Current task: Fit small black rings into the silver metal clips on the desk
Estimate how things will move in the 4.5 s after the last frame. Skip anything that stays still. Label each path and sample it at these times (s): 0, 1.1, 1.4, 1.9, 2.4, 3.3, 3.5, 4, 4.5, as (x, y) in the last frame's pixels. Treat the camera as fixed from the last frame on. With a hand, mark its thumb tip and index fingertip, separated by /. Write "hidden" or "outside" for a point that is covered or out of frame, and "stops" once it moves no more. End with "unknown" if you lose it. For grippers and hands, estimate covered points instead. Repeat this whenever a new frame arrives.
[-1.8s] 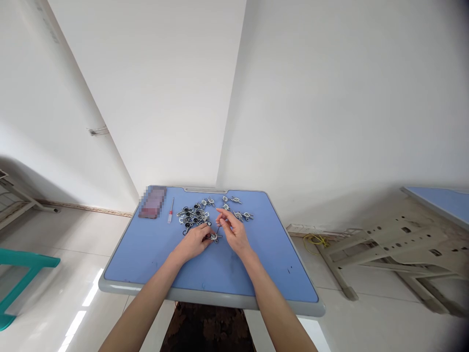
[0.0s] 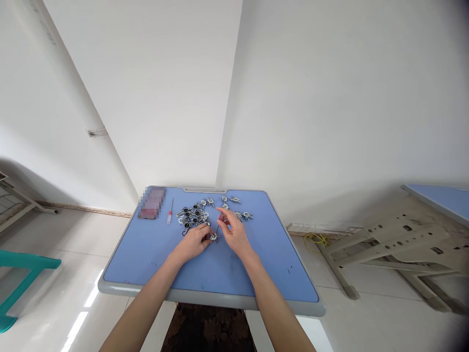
right hand: (220, 220)/(216, 210) (220, 221)/(216, 211) (220, 221)/(216, 211) (220, 222)/(216, 212) (219, 224)/(212, 215) (224, 220)/(220, 213) (220, 231)/(216, 232) (217, 231)/(216, 232) (217, 222)/(212, 218)

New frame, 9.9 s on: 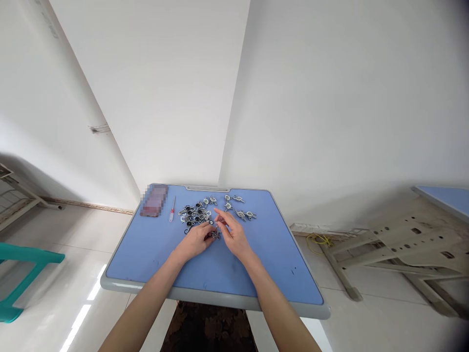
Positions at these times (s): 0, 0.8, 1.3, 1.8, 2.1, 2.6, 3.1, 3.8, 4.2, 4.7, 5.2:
small red-handled screwdriver: (218, 220) (219, 221) (220, 223) (218, 221) (217, 220) (217, 221) (218, 221) (227, 226) (224, 224) (222, 229) (222, 230)
right hand: (220, 222)/(213, 210) (219, 222)/(214, 211) (218, 222)/(219, 205) (218, 221)/(212, 209) (218, 221)/(215, 211) (218, 222)/(213, 208) (219, 220)/(215, 208) (228, 214)/(226, 208) (223, 226)/(220, 226) (220, 232)/(220, 236) (220, 231)/(220, 236)

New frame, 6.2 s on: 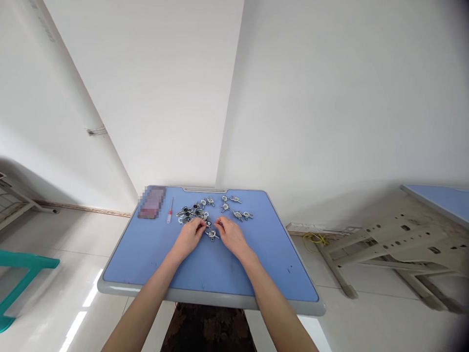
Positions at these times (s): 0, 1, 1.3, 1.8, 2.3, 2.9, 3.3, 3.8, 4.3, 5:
left hand: (204, 227)/(206, 229) (204, 229)/(208, 231) (202, 232)/(210, 229) (212, 239)/(213, 234) (211, 235)/(213, 234) (205, 232)/(210, 230) (210, 238)/(214, 233) (210, 238)/(212, 236) (207, 236)/(211, 236) (201, 228)/(207, 230)
right hand: (217, 224)/(215, 227) (213, 238)/(212, 233) (214, 238)/(213, 236) (219, 238)/(217, 236) stops

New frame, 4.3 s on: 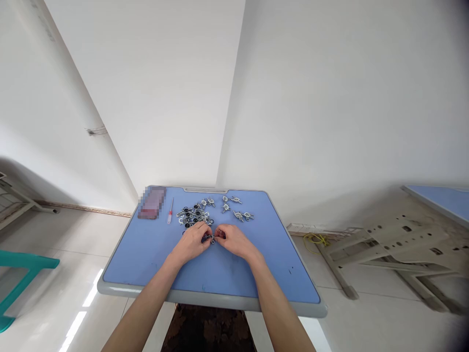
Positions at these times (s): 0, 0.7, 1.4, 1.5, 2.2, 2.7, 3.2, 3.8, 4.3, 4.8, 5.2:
small red-handled screwdriver: (221, 234) (222, 232) (221, 233) (221, 233) (220, 229) (226, 223) (252, 215) hidden hidden hidden hidden
silver metal clip with ring: (213, 239) (212, 236) (212, 236) (212, 236) (212, 228) hidden hidden hidden hidden hidden hidden
left hand: (208, 237)/(211, 236) (202, 228)/(207, 230) (203, 226)/(205, 230) (201, 225)/(204, 229) (198, 224)/(201, 229) (203, 232)/(210, 227) (203, 229)/(215, 227) (194, 218)/(203, 215) (182, 212)/(190, 211) stops
right hand: (219, 237)/(217, 240) (220, 236)/(219, 239) (218, 237)/(219, 239) (218, 236)/(219, 238) (219, 228)/(218, 230) (223, 221)/(220, 219) (247, 212)/(244, 212) (237, 219)/(238, 213) (232, 214)/(236, 212) stops

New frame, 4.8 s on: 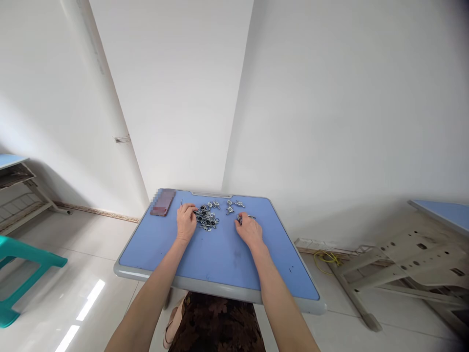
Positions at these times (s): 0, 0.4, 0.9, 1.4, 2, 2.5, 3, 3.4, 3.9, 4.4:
silver metal clip with ring: (240, 220) (240, 219) (239, 219) (240, 220) (239, 221) (239, 222) (237, 223) (232, 227) (216, 236) (217, 234)
left hand: (191, 213)/(198, 212) (192, 213)/(200, 212) (191, 213)/(199, 212) (190, 213)/(197, 211) (188, 212)/(195, 210) (189, 213)/(196, 210) (187, 212)/(193, 209) (183, 211)/(187, 206) (204, 219)/(209, 218) (220, 238)/(221, 225)
right hand: (238, 221)/(239, 217) (238, 221)/(240, 217) (238, 221)/(239, 217) (238, 222)/(239, 218) (238, 222)/(239, 218) (239, 223)/(240, 219) (237, 225)/(236, 223) (231, 229)/(230, 226) (225, 226)/(223, 225) (225, 209)/(221, 208)

